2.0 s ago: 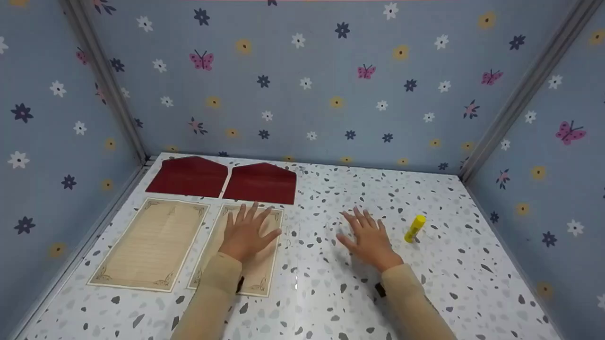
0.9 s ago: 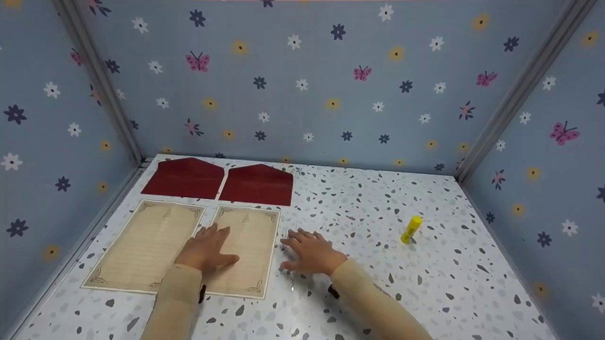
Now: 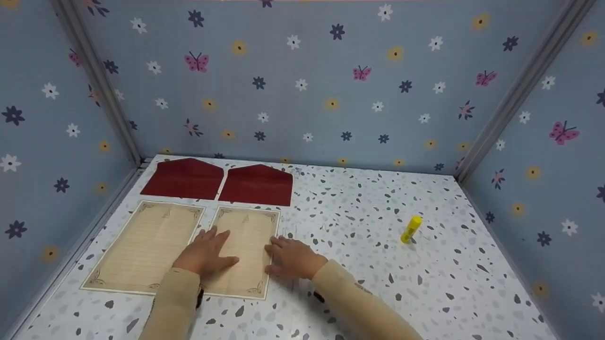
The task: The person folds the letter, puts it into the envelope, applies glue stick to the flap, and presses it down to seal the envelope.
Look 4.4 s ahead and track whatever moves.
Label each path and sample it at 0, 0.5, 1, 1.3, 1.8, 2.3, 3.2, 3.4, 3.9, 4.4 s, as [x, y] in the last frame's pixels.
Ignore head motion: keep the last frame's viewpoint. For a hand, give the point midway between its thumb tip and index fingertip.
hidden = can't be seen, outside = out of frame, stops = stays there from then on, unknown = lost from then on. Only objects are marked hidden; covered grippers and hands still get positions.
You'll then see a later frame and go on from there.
cream letter paper with ornate border: [236, 250] [245, 252] [262, 251] [273, 251] [290, 251] [303, 251] [313, 250] stops
left hand: [226, 240] [232, 244] [244, 247] [253, 248] [270, 249] [283, 248] [289, 251] [287, 256] [288, 268] [289, 268]
right hand: [260, 252] [266, 255] [281, 254] [294, 253] [311, 251] [324, 251] [334, 251] unknown

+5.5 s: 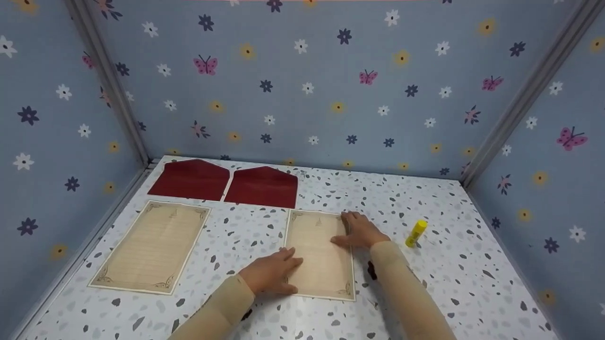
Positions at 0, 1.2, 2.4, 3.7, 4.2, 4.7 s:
cream letter paper with ornate border: [318, 253] [318, 252] [321, 250] [319, 265] [319, 271] [319, 271]
left hand: [294, 270] [294, 270] [293, 270] [289, 272] [290, 270] [283, 241]
right hand: [330, 222] [329, 219] [333, 213] [339, 247] [324, 254] [326, 254]

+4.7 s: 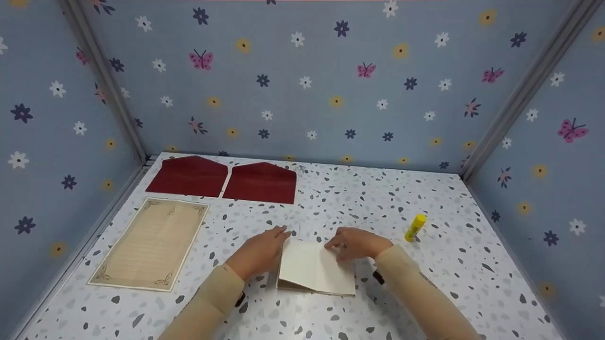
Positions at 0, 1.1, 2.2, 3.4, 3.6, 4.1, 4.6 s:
cream letter paper with ornate border: [318, 266] [317, 266] [316, 267] [315, 264] [317, 263] [319, 258] [323, 232]
left hand: [282, 237] [298, 252] [285, 248] [289, 239] [292, 237] [292, 232] [283, 216]
right hand: [325, 250] [325, 251] [333, 251] [323, 243] [319, 240] [322, 236] [332, 220]

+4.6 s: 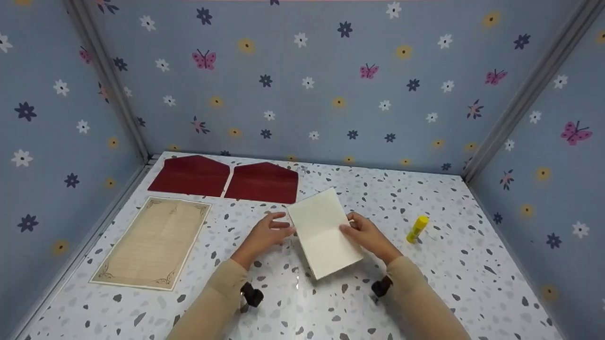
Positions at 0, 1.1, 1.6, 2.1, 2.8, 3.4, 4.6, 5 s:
cream letter paper with ornate border: [325, 232] [319, 228] [318, 243] [319, 246] [317, 252] [311, 259] stops
left hand: [285, 216] [292, 218] [290, 220] [294, 225] [298, 227] [305, 234] [300, 234] [298, 235]
right hand: [334, 221] [330, 221] [330, 224] [332, 225] [328, 232] [322, 237] [315, 234] [319, 240]

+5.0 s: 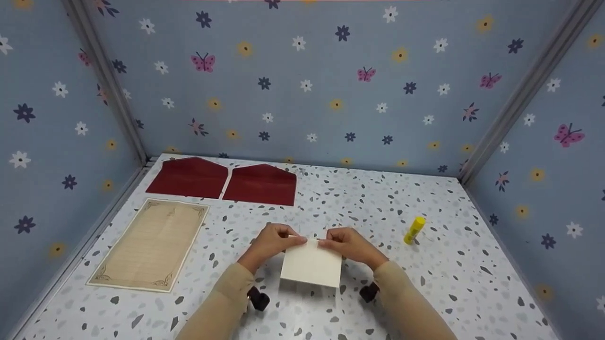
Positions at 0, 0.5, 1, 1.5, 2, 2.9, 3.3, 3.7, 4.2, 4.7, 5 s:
cream letter paper with ornate border: [312, 262] [315, 256] [315, 254] [316, 251] [321, 243] [327, 239] [330, 237] [334, 235] [339, 224] [342, 220] [342, 218]
dark red envelope: [261, 185] [261, 185] [261, 185] [261, 185] [261, 185] [261, 186] [280, 198] [286, 209] [290, 217] [301, 236] [304, 244]
left hand: [296, 236] [297, 238] [297, 235] [293, 223] [271, 202] [271, 204] [276, 213] [279, 221] [281, 230] [285, 251] [285, 258]
right hand: [317, 241] [322, 238] [319, 241] [318, 241] [324, 235] [331, 230] [333, 230] [336, 228] [341, 220] stops

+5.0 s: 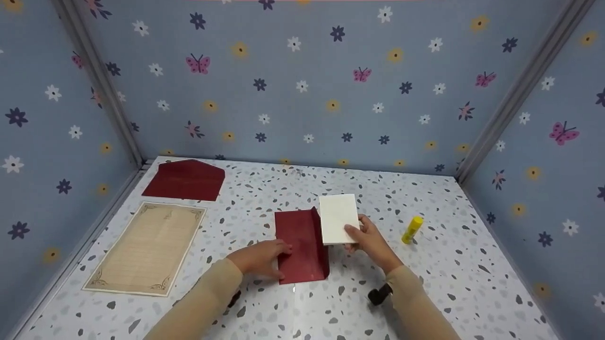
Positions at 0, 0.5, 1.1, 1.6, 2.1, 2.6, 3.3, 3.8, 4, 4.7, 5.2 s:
cream letter paper with ornate border: [339, 219] [326, 217] [328, 225] [325, 233] [331, 230] [341, 219] [337, 222] [335, 225] [332, 223] stops
dark red envelope: [302, 246] [303, 247] [304, 247] [304, 246] [305, 244] [305, 235] [307, 228] [309, 226] [308, 224] [311, 226] [315, 225]
left hand: [283, 260] [288, 252] [283, 235] [281, 232] [288, 239] [284, 225] [288, 218] stops
right hand: [339, 217] [326, 215] [329, 220] [327, 226] [331, 227] [331, 222] [325, 223] [324, 222] [333, 215] stops

